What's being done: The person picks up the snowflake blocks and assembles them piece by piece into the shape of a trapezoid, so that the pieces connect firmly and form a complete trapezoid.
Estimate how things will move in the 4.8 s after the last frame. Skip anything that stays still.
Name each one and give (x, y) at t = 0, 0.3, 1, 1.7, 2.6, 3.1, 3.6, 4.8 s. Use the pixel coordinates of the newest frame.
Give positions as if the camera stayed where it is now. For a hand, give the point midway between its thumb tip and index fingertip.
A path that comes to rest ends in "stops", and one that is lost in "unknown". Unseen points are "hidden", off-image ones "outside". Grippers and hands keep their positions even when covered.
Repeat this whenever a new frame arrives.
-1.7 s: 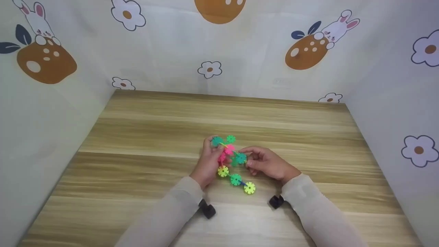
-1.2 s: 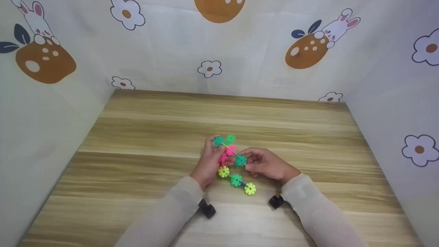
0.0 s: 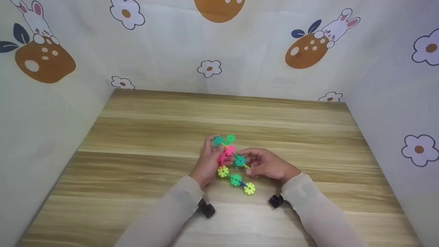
multicolored snowflake block assembly: (230, 160) (230, 159) (231, 161) (228, 160) (223, 155) stops
green snowflake block: (233, 162) (233, 162) (233, 162) (233, 162) (233, 162) (233, 162) (243, 164) (244, 159)
right hand: (239, 165) (239, 164) (239, 165) (239, 161) (232, 154) (238, 160) (238, 168) (242, 157)

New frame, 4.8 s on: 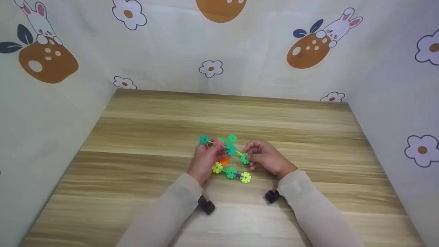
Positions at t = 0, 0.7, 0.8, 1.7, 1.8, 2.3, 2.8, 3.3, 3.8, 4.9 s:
green snowflake block: (245, 158) (245, 161) (245, 162) (246, 161) (246, 161) (246, 160) (243, 158) (242, 153) (240, 149) (241, 147)
green snowflake block: (232, 139) (232, 139) (232, 139) (232, 139) (232, 139) (232, 140) (243, 149) (246, 154) (247, 152) (248, 148)
right hand: (243, 157) (243, 160) (243, 160) (242, 147) (241, 146) (239, 143) (244, 148) (243, 158) (247, 156) (247, 151)

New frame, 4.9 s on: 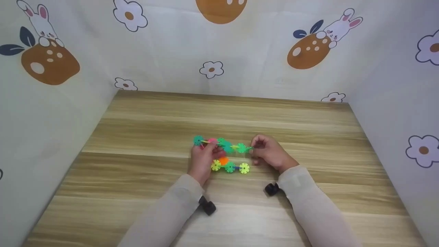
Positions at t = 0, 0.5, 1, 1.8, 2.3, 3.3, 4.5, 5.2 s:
green snowflake block: hidden hidden hidden hidden hidden (237, 153) (254, 151) (254, 153)
right hand: (248, 152) (248, 152) (246, 153) (240, 147) (239, 149) (243, 153) (252, 150) (250, 151)

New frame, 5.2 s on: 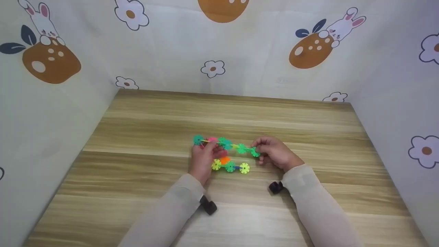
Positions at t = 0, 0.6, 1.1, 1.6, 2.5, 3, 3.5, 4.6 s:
multicolored snowflake block assembly: (219, 152) (222, 152) (224, 152) (223, 152) (240, 154) (240, 162) (235, 168) (233, 164)
green snowflake block: (241, 148) (242, 146) (245, 146) (245, 145) (256, 139) (250, 144) (243, 148) (230, 138)
green snowflake block: (248, 150) (250, 146) hidden hidden hidden hidden (248, 143) (232, 132)
green snowflake block: (255, 152) (256, 146) (258, 144) (259, 143) (268, 136) (261, 137) (253, 139) (234, 127)
left hand: (213, 143) (215, 143) (217, 143) (216, 142) (227, 152) (232, 157) (235, 157) (226, 152)
right hand: (251, 151) (245, 149) (247, 148) (249, 148) (258, 135) (249, 137) (244, 139) (251, 149)

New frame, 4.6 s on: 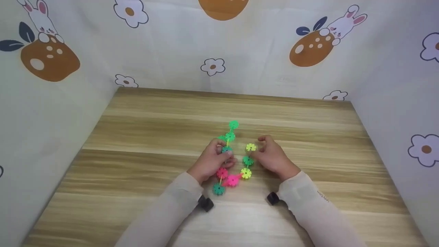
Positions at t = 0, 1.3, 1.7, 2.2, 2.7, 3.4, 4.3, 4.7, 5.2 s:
multicolored snowflake block assembly: (233, 162) (235, 156) (235, 155) (238, 156) (237, 155) (242, 150) (244, 153) (246, 162) (249, 169)
green snowflake block: (230, 137) (221, 135) (222, 136) (228, 137) (227, 136) (230, 129) (232, 133) (236, 142) (237, 152)
green snowflake block: (232, 130) (220, 128) (222, 129) (228, 130) (227, 130) (229, 123) (230, 129) (236, 137) (235, 146)
green snowflake block: (234, 125) (218, 123) (220, 123) (228, 123) (226, 124) (228, 116) (228, 123) (235, 131) (234, 140)
left hand: (226, 151) (224, 149) (225, 150) (230, 152) (231, 152) (236, 153) (238, 160) (240, 168) (238, 171)
right hand: (250, 147) (246, 149) (244, 148) (244, 147) (245, 146) (250, 144) (251, 144) (252, 152) (257, 156)

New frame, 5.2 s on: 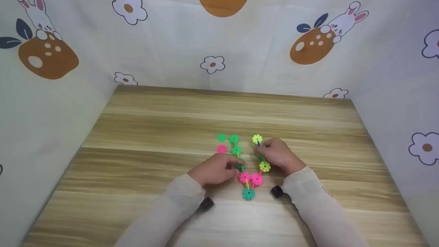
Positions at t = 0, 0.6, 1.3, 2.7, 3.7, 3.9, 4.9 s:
orange snowflake block: hidden (223, 161) (223, 164) (242, 140) stops
pink snowflake block: (222, 149) (222, 149) hidden hidden hidden (223, 148) (233, 137)
left hand: (238, 169) (220, 162) (219, 164) (239, 140) (221, 147) (221, 149) (229, 136)
right hand: (257, 155) (254, 147) (251, 147) stops

